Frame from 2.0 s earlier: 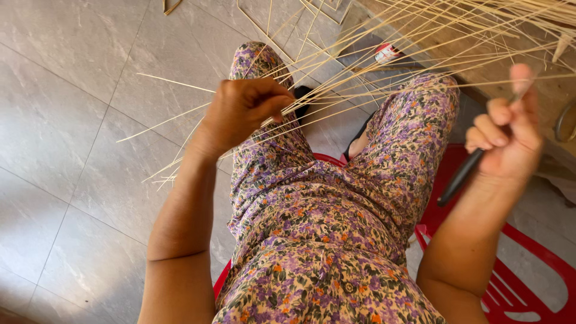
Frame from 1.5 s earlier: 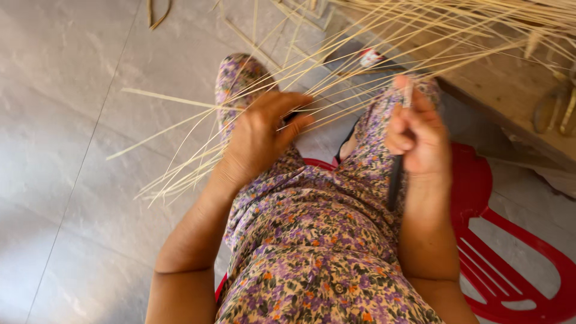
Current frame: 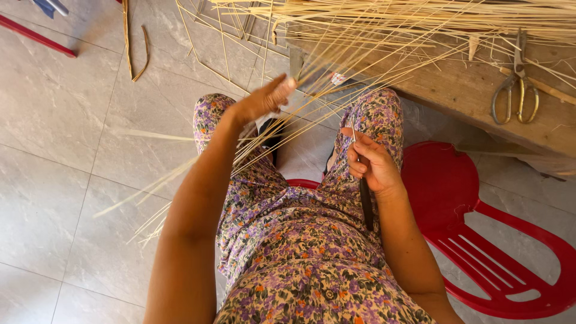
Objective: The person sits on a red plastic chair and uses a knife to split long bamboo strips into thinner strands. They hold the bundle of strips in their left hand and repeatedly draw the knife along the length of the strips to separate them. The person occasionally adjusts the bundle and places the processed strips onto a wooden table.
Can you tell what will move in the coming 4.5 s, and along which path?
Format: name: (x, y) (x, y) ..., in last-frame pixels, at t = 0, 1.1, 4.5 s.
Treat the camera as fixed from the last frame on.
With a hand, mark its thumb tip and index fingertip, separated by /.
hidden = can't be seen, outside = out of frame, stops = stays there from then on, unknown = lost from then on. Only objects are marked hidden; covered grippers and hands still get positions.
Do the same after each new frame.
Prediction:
bundle of thin bamboo strips: (292, 99) (268, 86) outside
black-handled knife: (362, 178) (416, 130) outside
left hand: (293, 89)/(282, 73) (258, 100)/(264, 109) outside
right hand: (357, 144)/(345, 131) (404, 101)/(405, 87) outside

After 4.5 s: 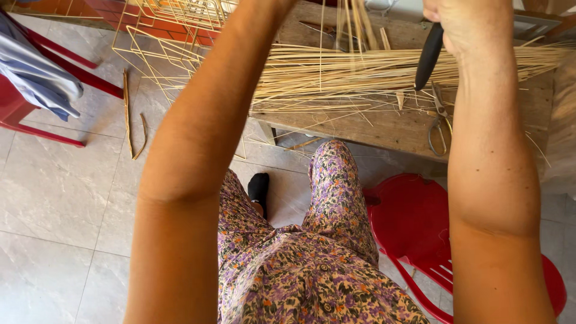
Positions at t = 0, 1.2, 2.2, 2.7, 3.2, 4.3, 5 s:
bundle of thin bamboo strips: (356, 20) (388, 27) hidden hidden (230, 88) (199, 96) (205, 101)
black-handled knife: (434, 40) (402, 88) (410, 113) (414, 122) (432, 73) (376, 143) (340, 122)
left hand: (372, 17)/(368, 14) (401, 28)/(391, 26) unknown
right hand: outside/(437, 1) (363, 37)/(368, 36) (313, 111)/(318, 90) (400, 75)/(399, 79) (402, 3)/outside (399, 108)/(386, 98) (338, 128)/(338, 116)

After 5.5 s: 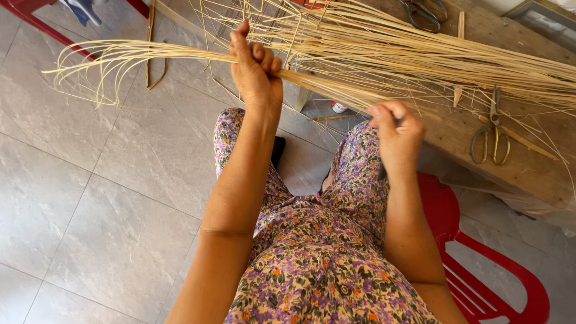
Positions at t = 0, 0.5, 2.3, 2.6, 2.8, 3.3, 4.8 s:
bundle of thin bamboo strips: (256, 67) (240, 74) (310, 104) (290, 89) (306, 83) (337, 78) (332, 87)
black-handled knife: (385, 162) hidden (310, 161) (352, 155) (359, 185) (417, 136) (459, 160)
scissors with brass-colored handles: (492, 128) (492, 128) (492, 128) (492, 128) (492, 128) (492, 128) (477, 143)
left hand: (231, 35)/(246, 24) (210, 46)/(238, 47) (378, 44)/(385, 57) (330, 34)/(322, 53) (322, 43)/(329, 55) (344, 76)/(352, 84) (341, 92)/(349, 99)
right hand: (376, 108)/(371, 109) (379, 118)/(394, 95) (290, 131)/(281, 132) (347, 111)/(331, 109) (354, 137)/(335, 135) (403, 139)/(397, 133) (460, 145)/(443, 139)

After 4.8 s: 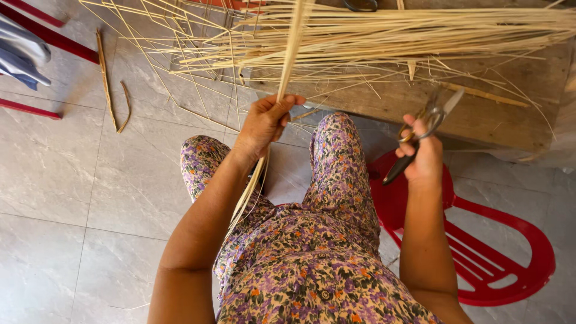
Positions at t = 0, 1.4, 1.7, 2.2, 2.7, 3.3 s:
bundle of thin bamboo strips: (282, 95) (252, 101) (256, 101) (284, 113) (151, 131) (120, 117)
black-handled knife: (423, 137) (407, 106) (411, 99) (391, 90) stops
scissors with brass-colored handles: (425, 121) (258, 131) (262, 134) (289, 128) (175, 160) (157, 141)
left hand: (291, 98)/(302, 102) (257, 101)/(270, 115) (262, 103)/(274, 115) (292, 117)/(289, 112) (167, 126)/(183, 127) (128, 105)/(137, 99)
right hand: (421, 122)/(406, 119) (395, 107)/(400, 91) (390, 90)/(400, 73) (275, 109)/(262, 104) (218, 45)/(220, 22) (168, 114)/(161, 111)

